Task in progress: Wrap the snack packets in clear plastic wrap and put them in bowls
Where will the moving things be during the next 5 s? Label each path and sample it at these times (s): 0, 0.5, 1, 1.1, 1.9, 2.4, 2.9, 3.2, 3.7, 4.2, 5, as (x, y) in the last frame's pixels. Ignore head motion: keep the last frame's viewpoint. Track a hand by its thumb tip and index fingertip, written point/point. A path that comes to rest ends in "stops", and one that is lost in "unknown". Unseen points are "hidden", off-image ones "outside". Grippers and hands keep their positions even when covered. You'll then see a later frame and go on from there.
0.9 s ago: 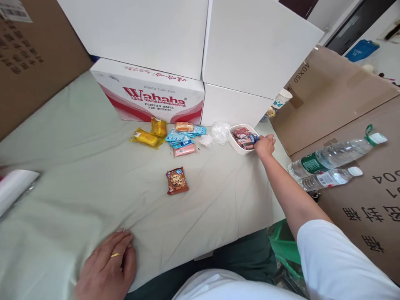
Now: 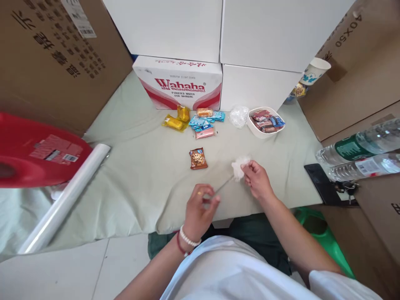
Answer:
clear plastic wrap sheet: (240, 167) (240, 188) (232, 189) (235, 188) (217, 183) (215, 180) (223, 190) (221, 182) (231, 181) (218, 178) (226, 184)
left hand: (219, 195)/(215, 197) (236, 191)/(231, 195) (216, 192)/(214, 178) (218, 194)/(213, 173) (201, 180)/(203, 182) (188, 177)/(191, 183) (186, 176)/(184, 181) (193, 174)/(190, 176) (208, 184)/(203, 187) (196, 174)/(192, 181) (208, 184)/(202, 182)
right hand: (240, 164)/(246, 169) (245, 192)/(241, 173) (241, 184)/(239, 183) (243, 183)/(240, 184) (233, 192)/(235, 186) (231, 180)/(233, 185) (267, 164)/(264, 168) (215, 205)/(213, 190) (201, 203)/(197, 192) (223, 198)/(216, 191) (218, 215)/(207, 207)

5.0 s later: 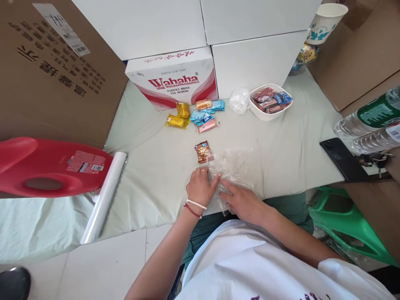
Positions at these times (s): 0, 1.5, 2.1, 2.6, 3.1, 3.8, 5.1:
brown cookie packet: (203, 152) (203, 152) (203, 152) (203, 152) (202, 152) (239, 136) (223, 178)
clear plastic wrap sheet: (234, 172) (224, 181) (228, 175) (226, 176) (222, 179) stops
left hand: (217, 174)/(211, 174) (192, 171)/(192, 174) (223, 191)/(220, 173) (215, 197)/(205, 175) (215, 198)/(205, 175) (209, 192)/(205, 174) (204, 187)/(201, 172)
right hand: (230, 202)/(219, 196) (237, 176)/(231, 170) (243, 174)/(236, 169) (268, 154)/(264, 153) (195, 147)/(205, 142) (232, 143)/(234, 131) (223, 185)/(214, 174)

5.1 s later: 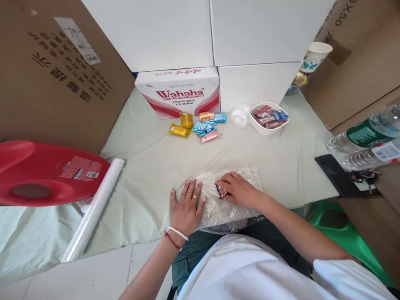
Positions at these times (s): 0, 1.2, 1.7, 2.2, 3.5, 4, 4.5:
pink snack packet: (209, 137) (223, 140) (226, 182) (226, 181) (222, 188) stops
clear plastic wrap sheet: (227, 198) (227, 198) (227, 198) (227, 198) (227, 198) (222, 189) (222, 185)
left hand: (204, 199)/(201, 183) (209, 203)/(202, 182) (209, 202)/(201, 181) (209, 202)/(201, 181) (209, 203)/(201, 181) (187, 210)/(195, 193) (195, 208)/(199, 209)
right hand: (223, 197)/(214, 186) (229, 136)/(229, 139) (229, 173)/(229, 172) (228, 187)/(229, 178) (226, 194)/(220, 181) (252, 225)/(244, 205) (255, 201)/(248, 202)

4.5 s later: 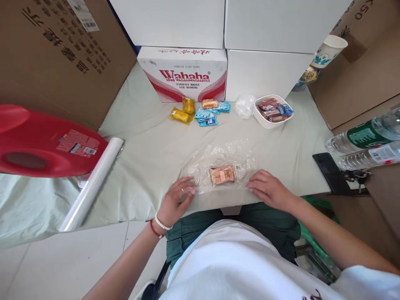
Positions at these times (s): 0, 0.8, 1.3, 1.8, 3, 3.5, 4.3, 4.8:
brown cookie packet: (223, 177) (221, 175) (221, 173) hidden (219, 176) (228, 174) (229, 172) (224, 171)
clear plastic wrap sheet: (221, 171) (219, 165) (223, 164) (213, 167) (221, 175) (236, 172) (233, 171) (225, 170)
left hand: (192, 192)/(196, 193) (183, 183)/(184, 174) (216, 184)/(226, 173) (215, 183)/(223, 177) (209, 177)/(201, 174) (228, 181)/(233, 171) (222, 177)/(226, 167) (224, 183)/(229, 169)
right hand: (251, 189)/(245, 190) (224, 173)/(218, 172) (223, 152)/(218, 139) (220, 172)/(215, 170) (224, 181)/(212, 180) (236, 198)/(223, 181) (245, 174)/(242, 165) (235, 170)/(236, 173)

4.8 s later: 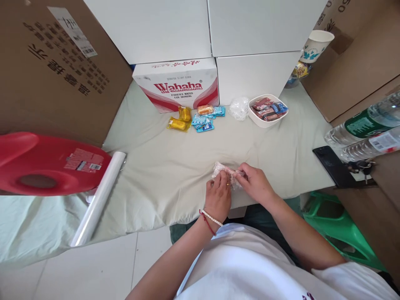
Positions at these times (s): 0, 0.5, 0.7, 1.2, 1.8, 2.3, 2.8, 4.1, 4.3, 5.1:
brown cookie packet: (223, 174) (218, 172) (225, 172) (241, 162) (259, 105) stops
pink snack packet: (223, 172) (218, 170) (225, 171) (244, 163) (260, 106) stops
clear plastic wrap sheet: (225, 172) (218, 171) (225, 171) (243, 163) (260, 105) stops
clear plastic wrap sheet: (239, 110) (239, 110) (239, 110) (239, 110) (239, 110) (239, 110) (236, 117) (237, 169) (239, 174) (227, 178)
left hand: (225, 186)/(229, 171) (217, 178)/(212, 170) (222, 178)/(220, 169) (214, 199)/(225, 189) (187, 196)/(190, 189) (187, 196)/(190, 189) (185, 197)/(190, 191) (227, 178)/(219, 172) (230, 175)/(230, 170) (225, 179)/(220, 170)
right hand: (235, 173)/(236, 175) (226, 172)/(221, 168) (230, 172)/(225, 165) (250, 161)/(250, 158) (267, 99)/(266, 102) (264, 105)/(265, 102) (238, 124)/(236, 127) (249, 173)/(251, 175) (242, 182)/(243, 184) (231, 177)/(231, 174)

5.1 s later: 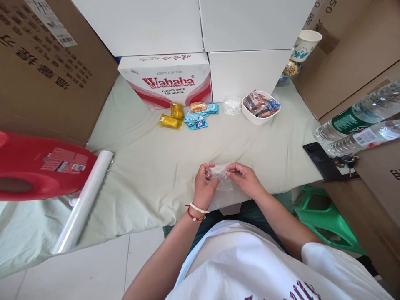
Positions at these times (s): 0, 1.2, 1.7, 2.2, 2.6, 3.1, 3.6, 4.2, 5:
clear plastic wrap sheet: (221, 176) (220, 177) (218, 176) (209, 172) (213, 169) (209, 171) (216, 174) (213, 172) (218, 170)
left hand: (220, 177)/(214, 168) (193, 163)/(193, 169) (187, 164)/(188, 169) (173, 163)/(172, 166) (194, 166)/(193, 158) (199, 168)/(189, 155) (197, 168)/(191, 155) (197, 169)/(187, 154) unknown
right hand: (225, 174)/(225, 171) (243, 169)/(240, 169) (233, 158)/(236, 153) (225, 147)/(225, 149) (226, 146)/(226, 147) (227, 158)/(222, 150) (219, 149)/(213, 148) (191, 151)/(187, 148) (193, 117)/(189, 119)

